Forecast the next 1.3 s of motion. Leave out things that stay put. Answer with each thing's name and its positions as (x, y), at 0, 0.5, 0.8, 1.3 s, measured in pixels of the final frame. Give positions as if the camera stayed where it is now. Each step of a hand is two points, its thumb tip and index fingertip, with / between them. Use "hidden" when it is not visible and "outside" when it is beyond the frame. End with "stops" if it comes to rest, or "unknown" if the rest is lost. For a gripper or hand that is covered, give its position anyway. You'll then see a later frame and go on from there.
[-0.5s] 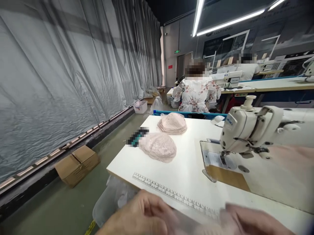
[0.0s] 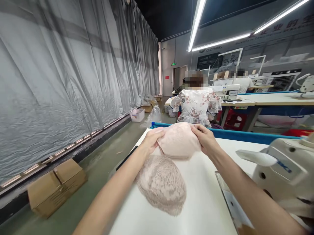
right hand: (188, 126)/(188, 127) (187, 134)/(189, 133) (177, 143)/(177, 144) (188, 193)/(182, 193)

